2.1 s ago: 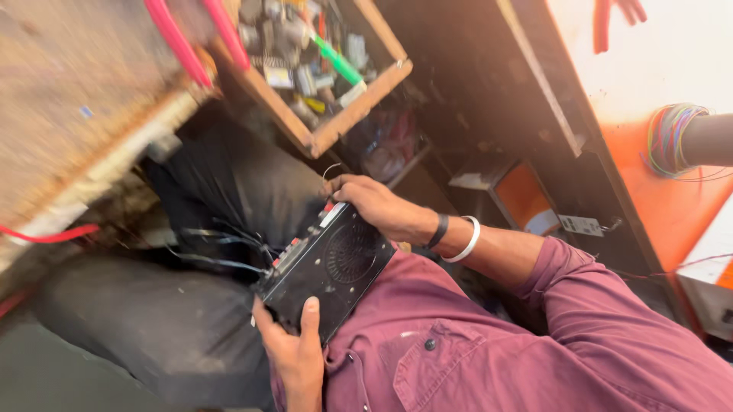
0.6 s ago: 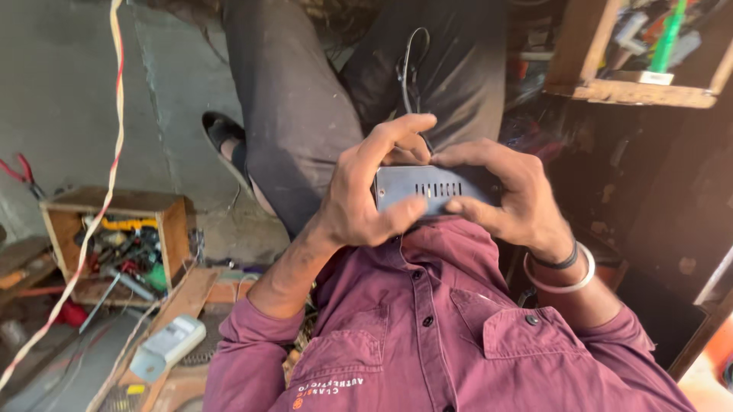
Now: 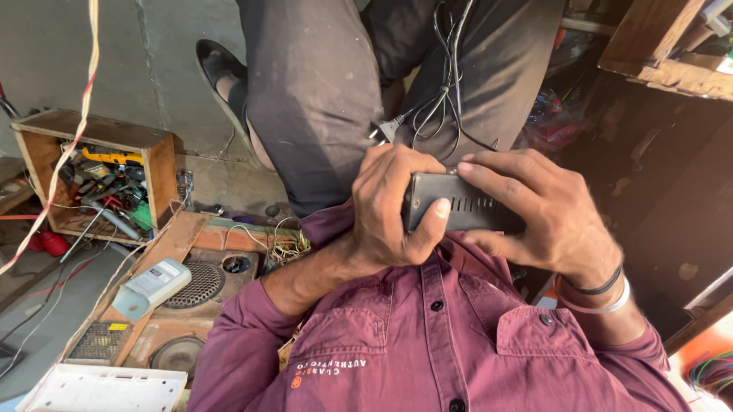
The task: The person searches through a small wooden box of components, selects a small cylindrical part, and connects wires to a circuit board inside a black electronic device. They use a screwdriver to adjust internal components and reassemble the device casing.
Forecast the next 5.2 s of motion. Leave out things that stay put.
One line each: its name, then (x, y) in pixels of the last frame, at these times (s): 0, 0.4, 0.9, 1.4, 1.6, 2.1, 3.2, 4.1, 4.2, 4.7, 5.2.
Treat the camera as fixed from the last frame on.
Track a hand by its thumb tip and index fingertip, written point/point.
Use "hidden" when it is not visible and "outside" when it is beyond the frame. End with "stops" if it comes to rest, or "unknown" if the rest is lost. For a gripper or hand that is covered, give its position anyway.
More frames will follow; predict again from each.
black electronic device with power cord: (464, 204) (477, 196) (478, 195) (479, 193) (447, 179) (451, 180) (436, 167) (436, 185) (437, 188) (435, 203) (454, 183)
left hand: (447, 200)/(432, 169) (450, 186)/(438, 161) (449, 181)/(437, 159) (459, 178)/(446, 154) (463, 179)/(437, 136) (483, 216)/(445, 131) (474, 200)/(441, 118) (456, 212)/(427, 131) (456, 210)/(426, 132) (449, 212)/(418, 141) (444, 203)/(417, 133)
right hand: (464, 239)/(466, 167) (464, 237)/(465, 152) outside outside (445, 198)/(443, 178) (446, 182)/(450, 164) (436, 175)/(436, 155) (421, 194)/(420, 169) (425, 200)/(421, 171) (424, 200)/(424, 181) (705, 36)/(726, 44)

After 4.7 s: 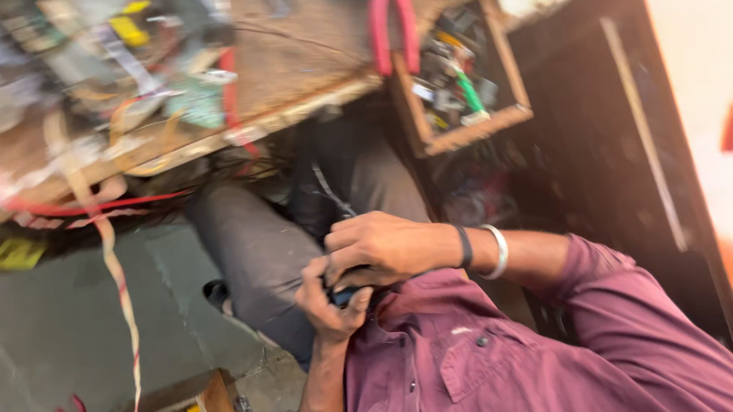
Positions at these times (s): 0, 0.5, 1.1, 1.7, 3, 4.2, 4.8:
black electronic device with power cord: (361, 291) (374, 270) (369, 269) (376, 257) (362, 268) (378, 277) (373, 272)
small green screwdriver: (466, 89) (464, 86) (509, 73) (359, 219) (335, 243) (335, 257) (320, 254)
left hand: (371, 290)/(335, 259) (365, 287)/(332, 255) (341, 277)/(326, 256) (369, 262)/(343, 244) (358, 265)/(336, 246) (356, 267)/(339, 253) (352, 267)/(329, 249)
right hand: (347, 293)/(338, 282) (455, 105)/(472, 100) (479, 82)/(485, 75) (351, 230)/(350, 182) (334, 263)/(308, 218) (331, 283)/(264, 245) (328, 271)/(259, 232)

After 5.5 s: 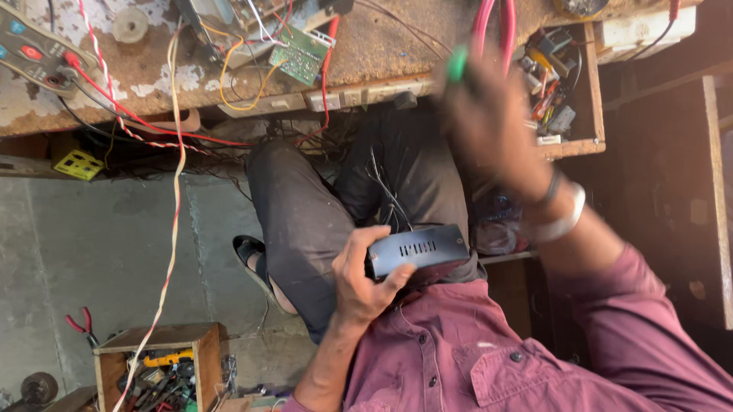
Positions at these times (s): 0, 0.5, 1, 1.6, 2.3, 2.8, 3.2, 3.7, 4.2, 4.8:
black electronic device with power cord: (418, 252) (436, 247) (393, 235) (393, 229) (359, 231) (356, 233) (350, 222) (358, 230) stops
small green screwdriver: (458, 66) outside (437, 62) (451, 189) (482, 165) (461, 173) (466, 169) (458, 143) (471, 144) (487, 138)
left hand: (414, 267)/(385, 230) (461, 281)/(425, 235) (421, 257)/(379, 218) (414, 249)/(378, 213) (378, 251)/(341, 220) (311, 276)/(290, 242) (297, 261)/(290, 228) (310, 257)/(301, 227) (306, 259)/(301, 227) (299, 257)/(301, 233)
right hand: (440, 86)/(437, 76) outside (464, 100)/(465, 104) (440, 189)/(440, 183) (485, 157)/(475, 159) (455, 168)/(454, 167) (460, 166)/(457, 163) (445, 148)/(437, 148) (456, 146)/(448, 145) (471, 138)/(466, 134)

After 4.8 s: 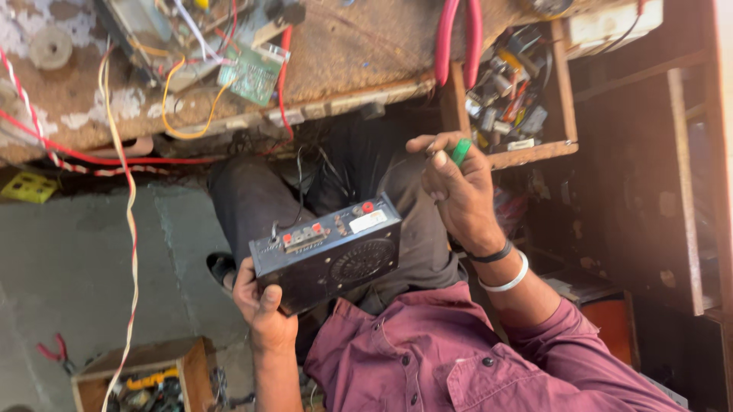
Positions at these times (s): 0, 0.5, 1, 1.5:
black electronic device with power cord: (328, 256) (328, 250) (336, 234) (385, 211)
small green screwdriver: (458, 153) (462, 152) (421, 186) (433, 194)
left hand: (271, 293)/(273, 261) (273, 281)/(275, 254) (330, 256)/(294, 229) (401, 229)/(371, 188)
right hand: (441, 155)/(436, 150) (441, 151)/(437, 148) (400, 186)/(397, 184) (408, 188)/(408, 181)

